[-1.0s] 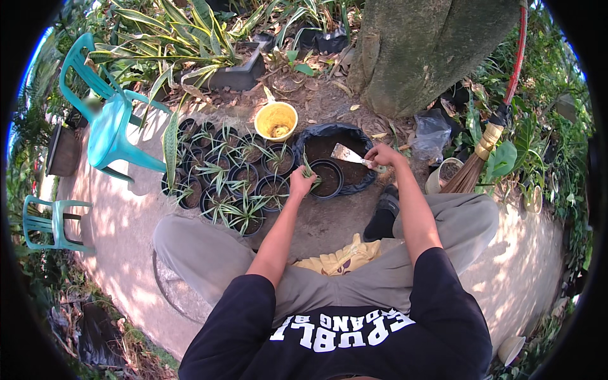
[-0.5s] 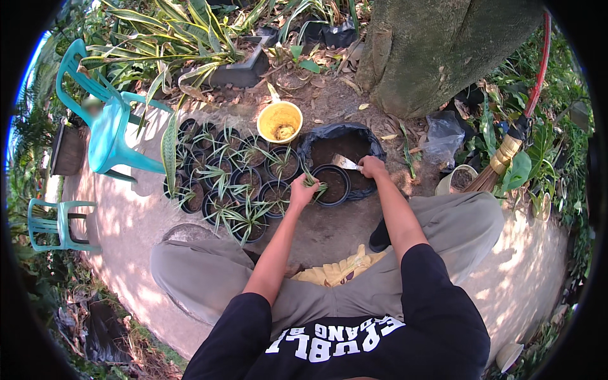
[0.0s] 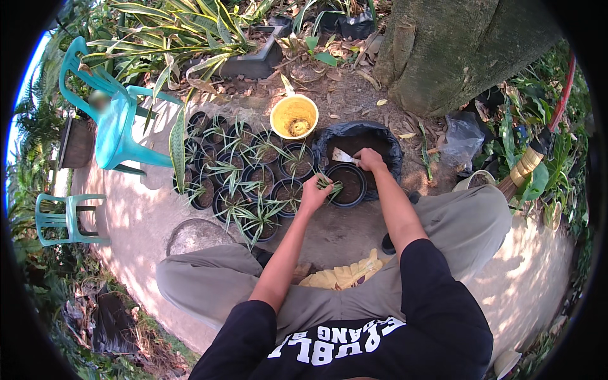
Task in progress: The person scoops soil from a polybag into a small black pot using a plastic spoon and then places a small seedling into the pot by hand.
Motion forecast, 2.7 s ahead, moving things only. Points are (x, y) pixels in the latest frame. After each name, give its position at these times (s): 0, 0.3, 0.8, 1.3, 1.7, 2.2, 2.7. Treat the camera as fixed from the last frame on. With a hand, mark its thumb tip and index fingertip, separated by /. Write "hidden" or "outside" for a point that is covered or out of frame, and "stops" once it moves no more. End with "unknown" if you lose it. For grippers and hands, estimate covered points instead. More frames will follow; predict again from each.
white flat plastic scoop: (346, 158) (343, 158) (360, 157) (366, 161) (365, 159) (370, 162) (365, 162)
left hand: (332, 185)/(329, 182) (332, 186)/(326, 179) (350, 206)/(342, 207) (361, 204)/(349, 197) (363, 201)/(345, 193) (356, 202)/(336, 186) (362, 206)/(345, 191)
right hand: (360, 164)/(354, 157) (356, 164)/(351, 157) (370, 167)/(367, 158) (376, 173)/(374, 162) stops

